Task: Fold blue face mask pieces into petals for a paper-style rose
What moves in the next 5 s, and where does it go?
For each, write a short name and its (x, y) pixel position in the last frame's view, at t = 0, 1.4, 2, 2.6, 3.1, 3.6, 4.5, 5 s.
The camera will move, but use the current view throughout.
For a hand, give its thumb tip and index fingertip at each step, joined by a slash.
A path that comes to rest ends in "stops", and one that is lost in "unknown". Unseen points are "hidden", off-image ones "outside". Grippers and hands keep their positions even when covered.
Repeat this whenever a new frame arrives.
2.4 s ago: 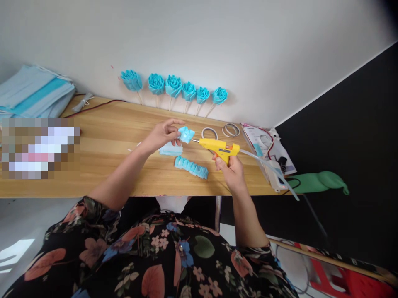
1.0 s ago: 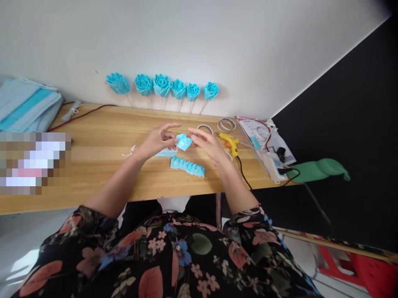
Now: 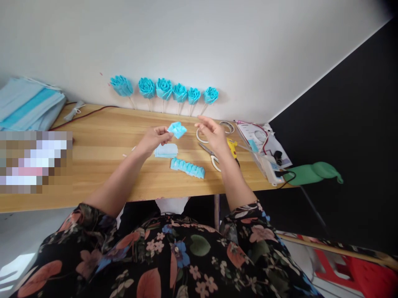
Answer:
folded blue mask petal: (177, 130) (146, 125) (144, 124) (144, 122) (167, 127) (158, 167) (160, 180) (160, 180)
left hand: (174, 136)/(170, 138) (140, 121)/(143, 127) (144, 128)/(142, 126) (142, 127)/(140, 126) (157, 120)/(157, 125) (155, 160)/(152, 166) (142, 164)/(143, 162) (142, 165)/(144, 163)
right hand: (199, 125)/(196, 118) (227, 159)/(223, 155) (206, 162)/(201, 159) (214, 169)/(209, 164) (217, 169)/(211, 165) (236, 160)/(232, 155) (234, 158)/(232, 153) (234, 161)/(235, 152)

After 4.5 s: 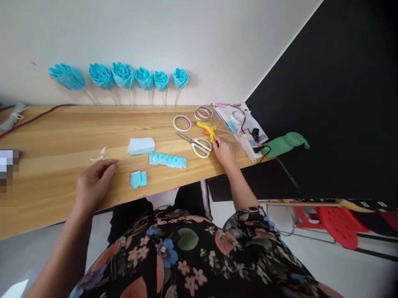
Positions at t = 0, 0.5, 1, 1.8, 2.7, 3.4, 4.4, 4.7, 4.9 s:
folded blue mask petal: (139, 179) (139, 179) (139, 179) (138, 175) (156, 153) (151, 130) stops
left hand: (115, 166)/(118, 163) (115, 166)/(119, 163) (116, 166)/(119, 164) (134, 180)/(137, 181) (153, 152)/(154, 158) (152, 130)/(147, 137) (147, 132)/(143, 138) (148, 131)/(142, 137) (144, 126)/(145, 138)
right hand: (214, 142)/(213, 137) (214, 144)/(215, 135) (198, 151)/(198, 143) (186, 161)/(182, 155) (163, 153)/(159, 143) (159, 127)/(157, 125) (154, 129)/(154, 123) (155, 128)/(154, 121) (157, 126)/(154, 119)

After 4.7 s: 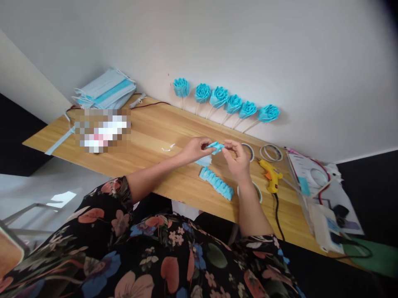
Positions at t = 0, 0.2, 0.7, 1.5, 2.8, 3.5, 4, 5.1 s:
folded blue mask petal: (216, 148) (216, 146) (215, 145) (215, 150) (217, 145) (216, 145) (214, 147) (198, 140)

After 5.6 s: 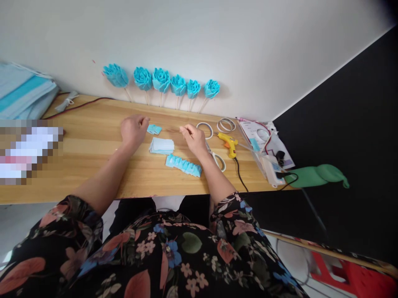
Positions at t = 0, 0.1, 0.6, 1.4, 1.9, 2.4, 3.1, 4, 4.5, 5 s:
white-handled scissors: (215, 158) (215, 158) (215, 158) (214, 167) (257, 170) (254, 168) stops
white and pale blue mask piece: (162, 145) (162, 145) (162, 145) (167, 148) (167, 147) (165, 149) (168, 146) (164, 135) (160, 143) (161, 137)
right hand: (180, 127)/(182, 136) (179, 128)/(181, 136) (214, 137)/(212, 146) (215, 173)/(217, 163) (254, 181)/(259, 170) (228, 163)/(226, 155) (168, 141)/(168, 138) (174, 135)/(174, 136) (168, 140)/(166, 132) (166, 140)/(164, 132)

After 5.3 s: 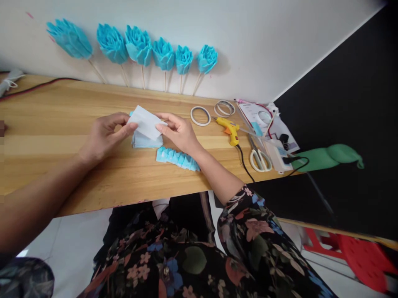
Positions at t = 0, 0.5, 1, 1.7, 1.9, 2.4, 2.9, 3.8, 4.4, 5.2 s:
white and pale blue mask piece: (147, 123) (147, 113) (151, 117) (155, 115) (159, 117) (156, 132) (156, 132) (152, 123) (147, 119) (150, 119)
left hand: (137, 124)/(136, 131) (147, 114)/(145, 119) (152, 121)/(146, 130) (146, 114)/(142, 128) (130, 98)/(137, 115) (122, 96)/(128, 110) (125, 98)/(130, 112) (153, 124)/(152, 107) (150, 120)/(149, 105) (147, 113)/(153, 107)
right hand: (155, 126)/(151, 117) (165, 115)/(166, 94) (163, 116)/(163, 96) (168, 114)/(166, 97) (171, 115)/(164, 105) (172, 123)/(162, 118) (169, 123)/(162, 122) (164, 123)/(162, 122) (166, 128)/(155, 120) (162, 123)/(165, 125)

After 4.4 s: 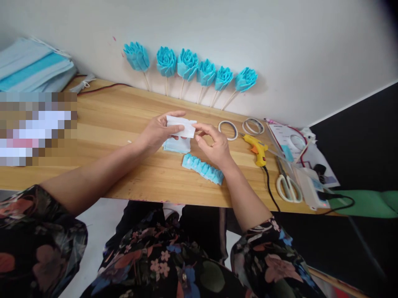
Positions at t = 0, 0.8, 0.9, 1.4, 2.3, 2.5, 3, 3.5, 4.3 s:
white and pale blue mask piece: (181, 127) (184, 127) (184, 127) (184, 128) (190, 123) (189, 127) (185, 120) (187, 125) (189, 125)
left hand: (185, 128)/(185, 114) (186, 122)/(189, 117) (187, 122)/(189, 114) (185, 135)/(189, 113) (189, 128)/(182, 139) (189, 129)/(181, 140) (185, 121)/(180, 131) (189, 128)/(182, 138) (190, 128)/(185, 140)
right hand: (197, 137)/(190, 129) (195, 132)/(196, 134) (195, 132)/(197, 134) (191, 134)/(195, 114) (191, 134)/(191, 121) (189, 137)/(188, 123) (196, 139)/(191, 119) (189, 137)/(189, 137) (191, 133)/(192, 119)

